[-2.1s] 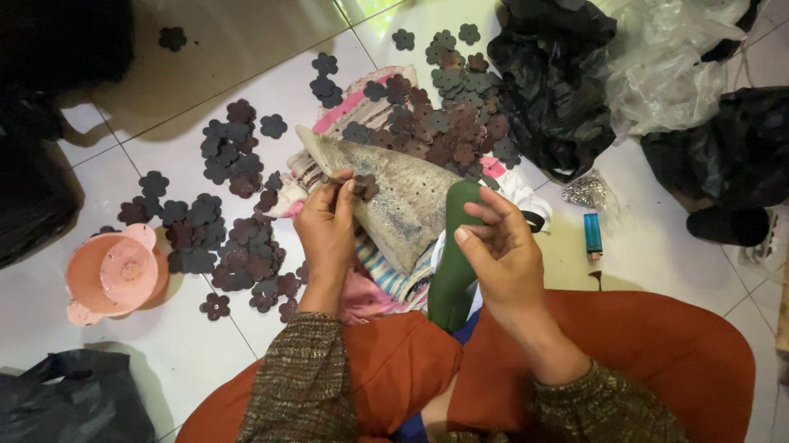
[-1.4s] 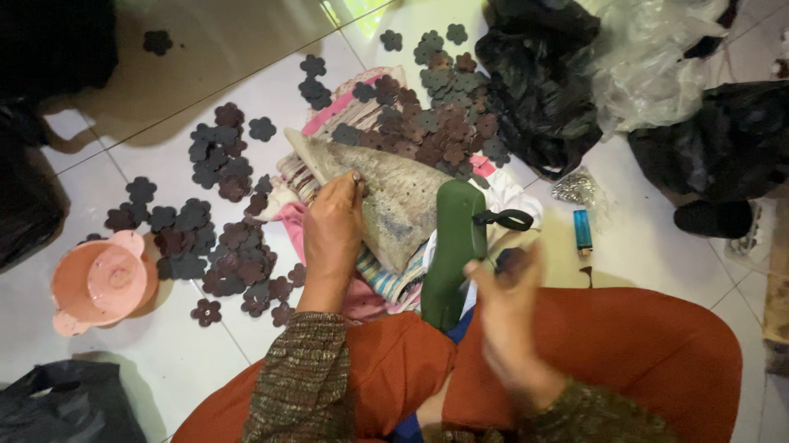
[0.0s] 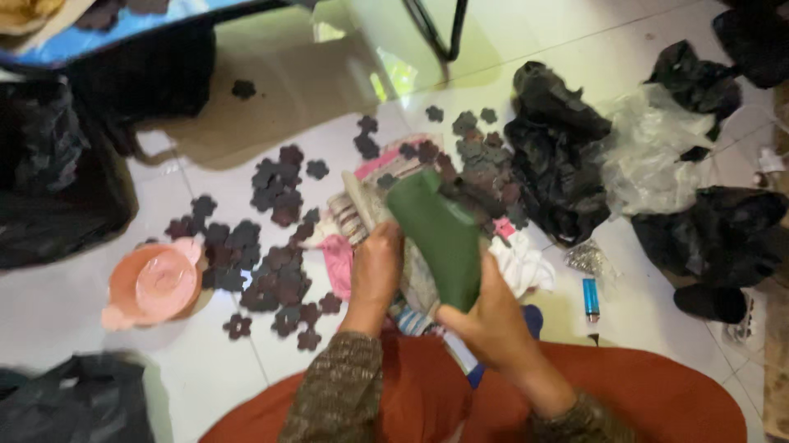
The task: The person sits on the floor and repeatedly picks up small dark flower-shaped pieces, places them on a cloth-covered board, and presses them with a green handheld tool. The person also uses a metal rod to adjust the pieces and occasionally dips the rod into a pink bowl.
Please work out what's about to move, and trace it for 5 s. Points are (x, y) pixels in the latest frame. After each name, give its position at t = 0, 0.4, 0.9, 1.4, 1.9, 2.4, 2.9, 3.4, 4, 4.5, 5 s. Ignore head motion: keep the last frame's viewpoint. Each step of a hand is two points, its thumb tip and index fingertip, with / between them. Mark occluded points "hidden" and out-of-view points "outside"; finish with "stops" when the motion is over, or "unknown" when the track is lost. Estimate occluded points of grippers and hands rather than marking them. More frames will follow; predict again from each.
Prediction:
green shoe last: (439, 240) (654, 187) (651, 180) (518, 236) (542, 280) stops
metal nail rod: hidden hidden hidden hidden (416, 246) (388, 229) (164, 297) (135, 289) (150, 278) (135, 280) (200, 263)
brown flower piece: hidden hidden hidden hidden (443, 239) (449, 257) hidden hidden hidden hidden hidden
dark gray flower piece: hidden hidden hidden hidden hidden hidden hidden hidden (323, 256) (333, 287) hidden
left hand: (400, 224)/(402, 223) (398, 226)/(403, 214) (401, 226)/(402, 217) (398, 223)/(395, 215) (432, 247)/(434, 234) (396, 231)/(403, 223) (172, 292)/(142, 274) (112, 294)/(109, 271) (126, 281)/(129, 256) (115, 274)/(137, 254) (194, 260)/(195, 242)
right hand: (439, 306)/(469, 240) (487, 285)/(532, 223) (493, 292)/(528, 250) (480, 269)/(525, 244) (454, 266)/(464, 239) (456, 264)/(453, 251) (468, 238)/(488, 212) (312, 278)/(310, 263) (340, 257)/(335, 251) (340, 288)/(335, 282) (261, 97)/(263, 75)

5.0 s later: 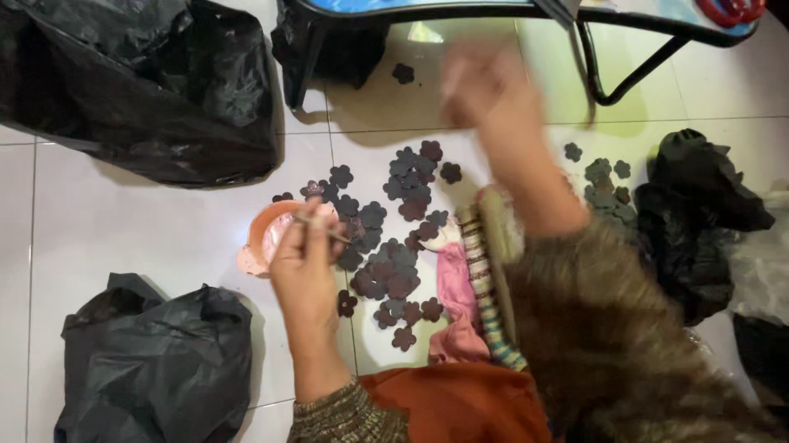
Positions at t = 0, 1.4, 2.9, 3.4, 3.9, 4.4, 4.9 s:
green shoe last: (635, 348) (635, 348) (635, 348) (635, 348) (635, 348) (635, 348) (592, 337)
metal nail rod: (320, 226) (347, 243) (392, 235) (444, 255) (470, 281) (447, 269) (453, 300)
brown flower piece: (432, 309) hidden (414, 324) (501, 305) (501, 313) (501, 313) (462, 311)
worn gray triangular board: (499, 252) (499, 252) (499, 252) (499, 252) (499, 252) (514, 281) (528, 288)
left hand: (319, 222)/(320, 205) (354, 237)/(347, 220) (373, 224)/(378, 212) (435, 247)/(442, 233) (467, 275)/(473, 263) (445, 260)/(448, 248) (464, 310)/(466, 300)
right hand: (454, 89)/(458, 67) (429, 319)/(429, 308) (428, 323)/(424, 312) (511, 308)/(507, 299) (549, 302)/(553, 290) (504, 299)/(531, 289) (553, 329)/(618, 350)

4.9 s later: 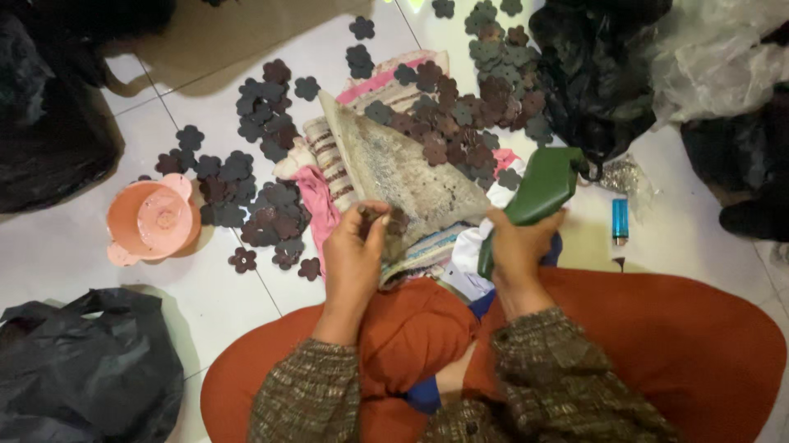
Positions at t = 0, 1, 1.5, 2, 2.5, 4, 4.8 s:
green shoe last: (534, 199) (530, 197) (526, 201) (552, 183) (539, 209) (432, 219) (511, 166)
metal nail rod: (369, 215) (378, 217) (398, 209) (396, 203) (399, 204) hidden hidden
left hand: (383, 221)/(383, 211) (383, 221)/(384, 213) (398, 217)/(400, 209) (394, 215)/(397, 202) (398, 213)/(400, 198) (403, 220)/(408, 214) (405, 212)/(407, 195)
right hand: (495, 206)/(570, 203) (482, 211)/(559, 201) (507, 189)/(551, 186) (596, 165)/(546, 145) (589, 186)/(485, 177) (449, 284)/(468, 194) (487, 205)/(542, 147)

